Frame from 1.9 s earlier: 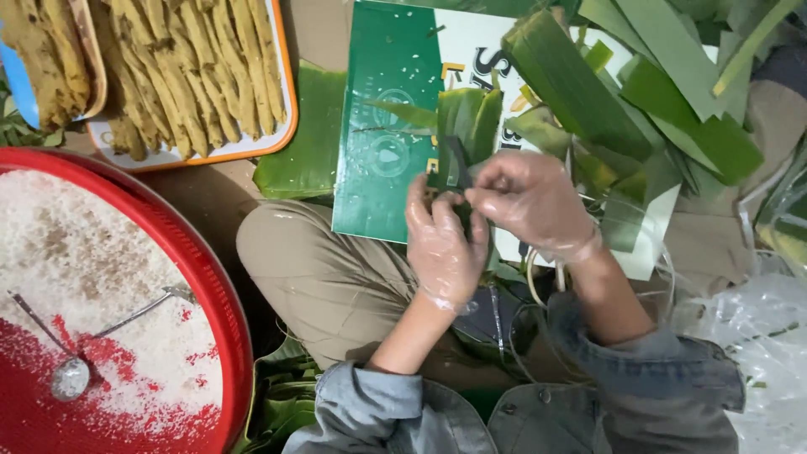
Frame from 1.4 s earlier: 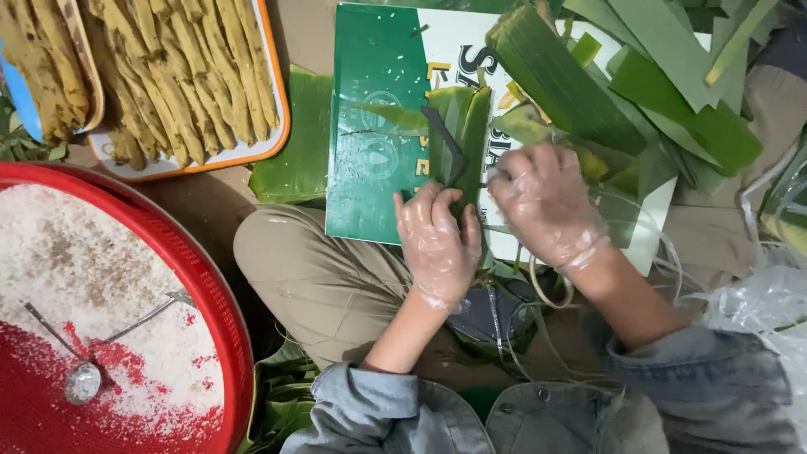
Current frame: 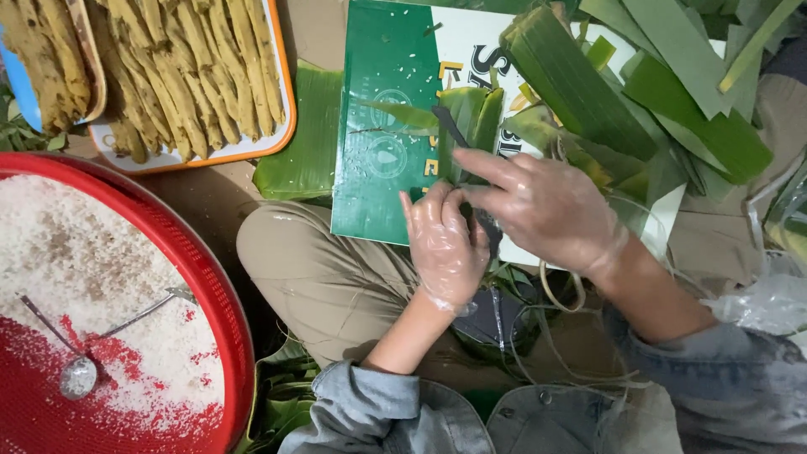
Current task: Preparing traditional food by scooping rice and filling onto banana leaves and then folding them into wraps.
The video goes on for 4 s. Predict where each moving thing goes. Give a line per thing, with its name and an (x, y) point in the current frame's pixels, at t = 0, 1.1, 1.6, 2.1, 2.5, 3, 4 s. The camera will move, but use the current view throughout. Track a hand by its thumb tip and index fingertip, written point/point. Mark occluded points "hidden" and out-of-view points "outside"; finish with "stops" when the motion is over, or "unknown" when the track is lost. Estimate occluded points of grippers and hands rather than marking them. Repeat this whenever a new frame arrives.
banana leaf rice roll: (467, 170) (466, 173) (466, 175) (472, 183) (470, 186) (469, 188) (460, 180)
dark tie strip: (464, 158) (482, 207) (481, 209) (475, 197) (479, 191) (459, 201) (438, 146)
left hand: (475, 215)/(463, 192) (476, 214)/(467, 201) (475, 206)/(467, 211) (448, 206)/(449, 206) (458, 214)/(449, 206) (434, 227)/(425, 229) (474, 176)/(466, 169)
right hand: (483, 194)/(475, 199) (488, 197)/(486, 193) (488, 192)/(478, 201) (488, 183)/(490, 173) (493, 174)/(500, 169) (489, 177)/(495, 173) (486, 177)/(489, 172)

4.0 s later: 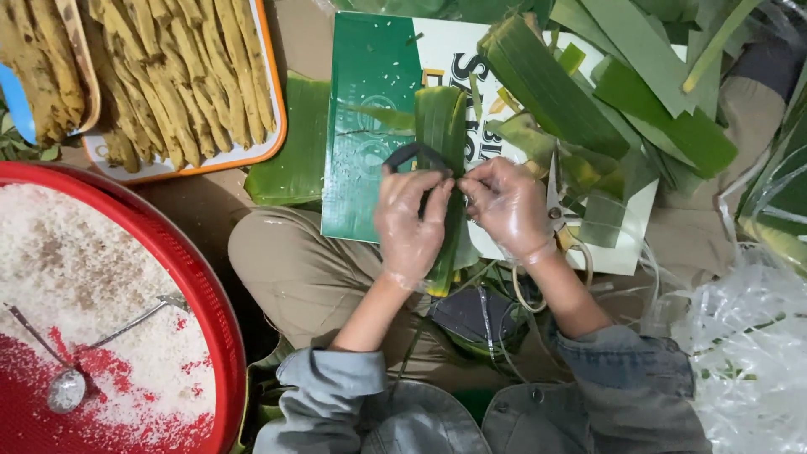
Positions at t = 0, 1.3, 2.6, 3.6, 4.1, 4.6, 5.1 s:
banana leaf rice roll: (440, 187) (442, 192) (446, 177) (465, 300) (475, 300) (498, 304) (478, 302)
dark tie strip: (419, 155) (428, 159) (444, 187) hidden hidden hidden hidden
gold-handled scissors: (555, 237) (555, 237) (555, 237) (550, 261) (600, 314) (580, 360) (504, 304)
left hand: (453, 183)/(444, 176) (432, 196)/(427, 189) (455, 232)/(422, 184) (462, 255)/(479, 255) (485, 273)/(475, 259) (510, 283)/(502, 266) (479, 309)/(511, 268)
right hand: (466, 184)/(469, 179) (436, 182)/(454, 172) (427, 148)/(466, 92) (528, 278)/(568, 234) (582, 335)/(614, 280) (519, 368)/(579, 290) (518, 314)/(528, 266)

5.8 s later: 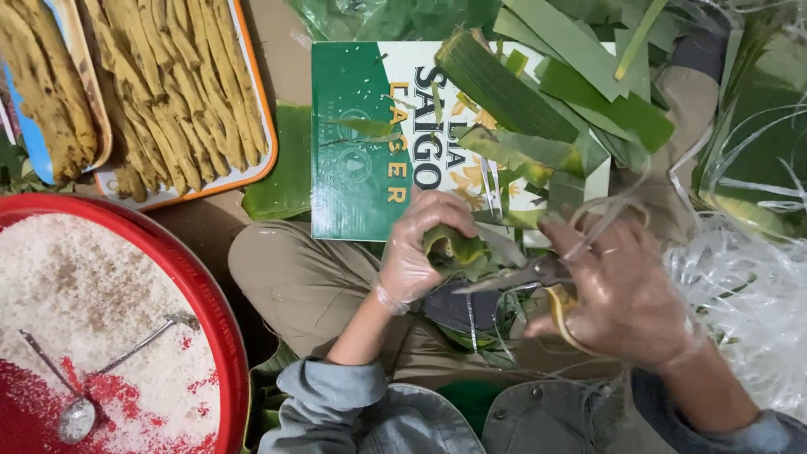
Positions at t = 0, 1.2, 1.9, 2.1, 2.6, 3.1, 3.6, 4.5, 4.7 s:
banana leaf rice roll: (454, 252) (462, 251) (455, 258) (454, 258) (444, 254) (446, 241) (449, 233) (439, 227) (439, 230)
gold-handled scissors: (549, 277) (530, 282) (508, 181) stops
left hand: (480, 262)/(469, 239) (484, 261)/(480, 243) (486, 266)/(460, 229) (479, 262)/(461, 233) (472, 257)/(451, 225) (468, 263)/(454, 207) (463, 242)/(455, 211) (429, 231)/(443, 211) (436, 216)/(444, 208)
right hand: (521, 322)/(547, 211) (514, 290)/(540, 240) (477, 276)/(464, 220) (470, 266)/(460, 233) (489, 253)/(469, 218) (464, 246)/(456, 219) (464, 245)/(470, 213) (447, 261)/(441, 220) (450, 259)/(437, 227)

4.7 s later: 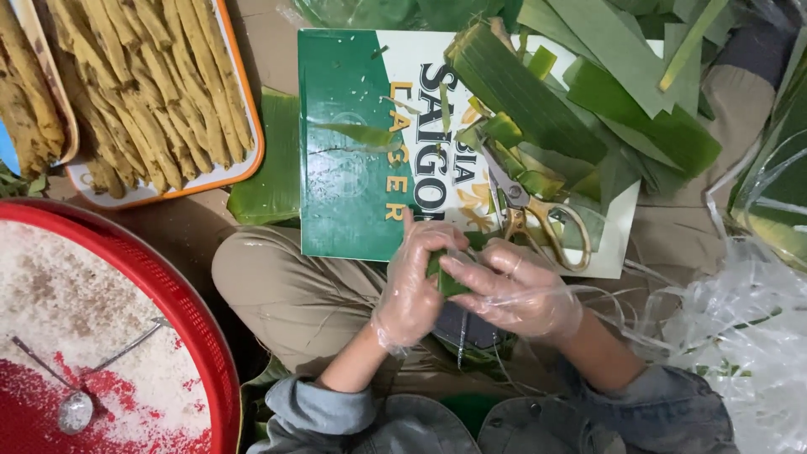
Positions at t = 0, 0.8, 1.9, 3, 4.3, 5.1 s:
banana leaf rice roll: (450, 271) (451, 282) (435, 271) (447, 277) (449, 253) (442, 286)
banana leaf strip: hidden (582, 119) (468, 280) (453, 268) (451, 250) (442, 284)
left hand: (448, 263)/(457, 247) (443, 285)/(454, 250) (446, 282)/(444, 251) (449, 288)/(438, 252) (474, 267)/(457, 227) (467, 296)/(464, 273)
right hand: (460, 298)/(448, 268) (527, 114)/(557, 92) (485, 303)/(500, 264) (441, 299)/(456, 249) (550, 419)/(537, 414) (561, 160)/(605, 135)

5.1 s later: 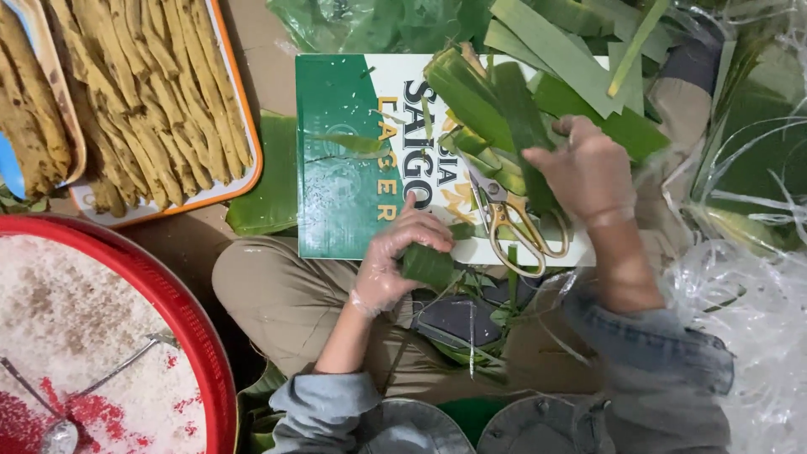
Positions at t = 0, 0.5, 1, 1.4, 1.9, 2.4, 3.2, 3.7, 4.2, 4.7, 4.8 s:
banana leaf rice roll: (427, 266) (424, 248) (429, 249) (433, 252) (430, 248) (427, 241) (433, 245) (431, 245) (436, 252) (448, 246) (448, 245)
banana leaf strip: (530, 139) (429, 245) (423, 231) (433, 239) (438, 255) (434, 250) (437, 251) (435, 249) (445, 255) (474, 258) (473, 255)
clear plastic string: (472, 340) (472, 340) (472, 340) (472, 340) (472, 340) (472, 340) (472, 340) (451, 352) (420, 234) (433, 293) (430, 285)
left hand: (451, 275)/(446, 251) (424, 273)/(448, 207) (419, 281)/(448, 239) (417, 280)/(444, 242) (409, 269)/(444, 221) (468, 259)/(451, 225) (469, 254)/(455, 229) (467, 254)/(452, 227) (476, 261)/(448, 202) (465, 250)/(476, 226) (472, 248)/(478, 231)
right hand: (526, 155)/(561, 131) (454, 277)/(443, 246) (450, 283)/(436, 245) (456, 281)/(421, 230) (468, 252)/(443, 220) (479, 240)/(471, 210) (572, 226)/(573, 234) (479, 400)/(480, 394) (480, 209)/(457, 204) (452, 340)/(430, 335) (431, 241)/(430, 220)

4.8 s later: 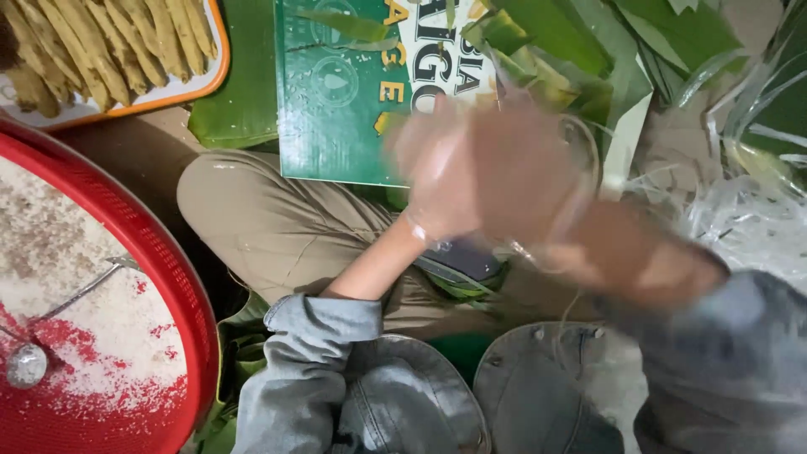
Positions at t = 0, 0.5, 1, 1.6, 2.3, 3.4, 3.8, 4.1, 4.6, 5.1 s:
banana leaf rice roll: (482, 169) (490, 163) (516, 158) (540, 143) (574, 129) (581, 120) (581, 120) (581, 120) (552, 128) (559, 153)
banana leaf strip: (506, 183) (501, 170) (498, 163) (503, 140) hidden hidden hidden hidden hidden hidden
clear plastic string: (465, 219) (448, 174) (512, 194) (487, 169) (498, 148) (478, 156) (479, 181) (482, 153) (487, 149) (465, 122)
left hand: (506, 175)/(517, 153) (526, 188)/(509, 137) (520, 164)/(510, 129) (494, 164)/(490, 108) (484, 129)/(496, 125) (509, 157)/(515, 128) (457, 91)/(477, 105) (469, 103)/(477, 113) (501, 151)/(507, 131) (445, 133)/(455, 130)
right hand: (458, 164)/(460, 137) (509, 216)/(541, 188) (535, 200)/(537, 169) (491, 176)/(481, 167) (501, 158)/(496, 152) (463, 142)/(457, 149) (464, 196)/(455, 207) (522, 130)/(498, 147) (480, 139)/(469, 131) (538, 176)/(535, 155)

